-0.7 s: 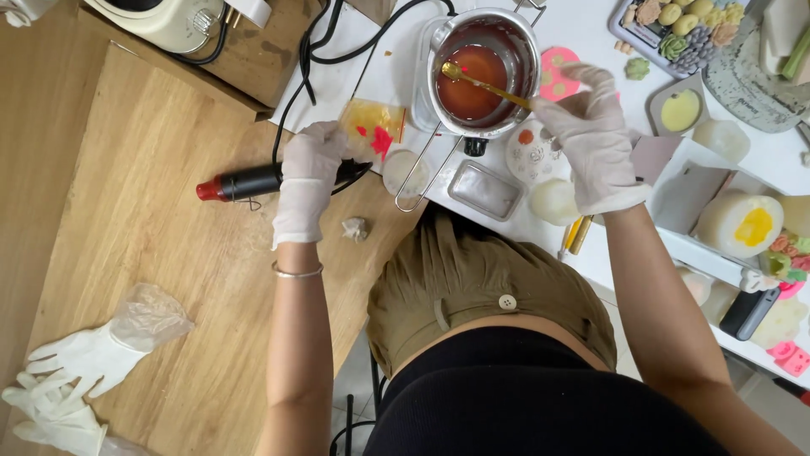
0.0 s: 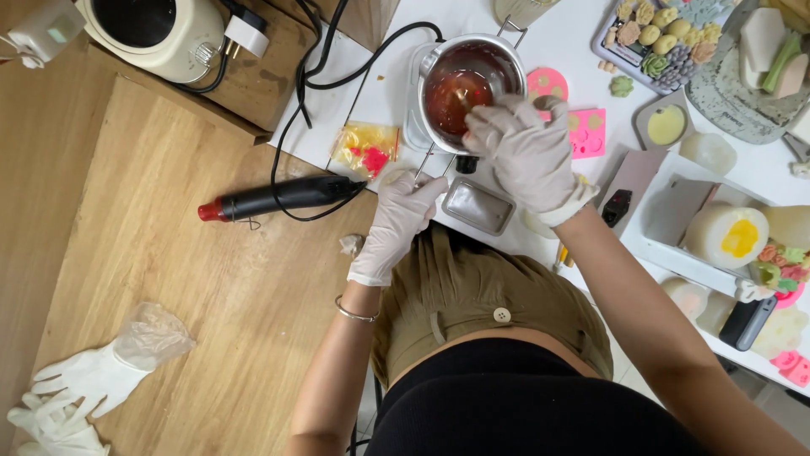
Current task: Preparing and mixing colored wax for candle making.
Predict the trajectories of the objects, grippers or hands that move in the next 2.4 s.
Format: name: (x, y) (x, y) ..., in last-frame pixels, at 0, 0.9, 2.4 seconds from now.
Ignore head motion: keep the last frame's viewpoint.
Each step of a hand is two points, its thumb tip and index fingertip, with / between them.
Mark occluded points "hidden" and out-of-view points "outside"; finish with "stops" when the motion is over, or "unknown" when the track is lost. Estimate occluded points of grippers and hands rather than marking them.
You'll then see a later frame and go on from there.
right hand: (477, 146)/(476, 125) (479, 154)/(470, 127) (468, 152)/(459, 140)

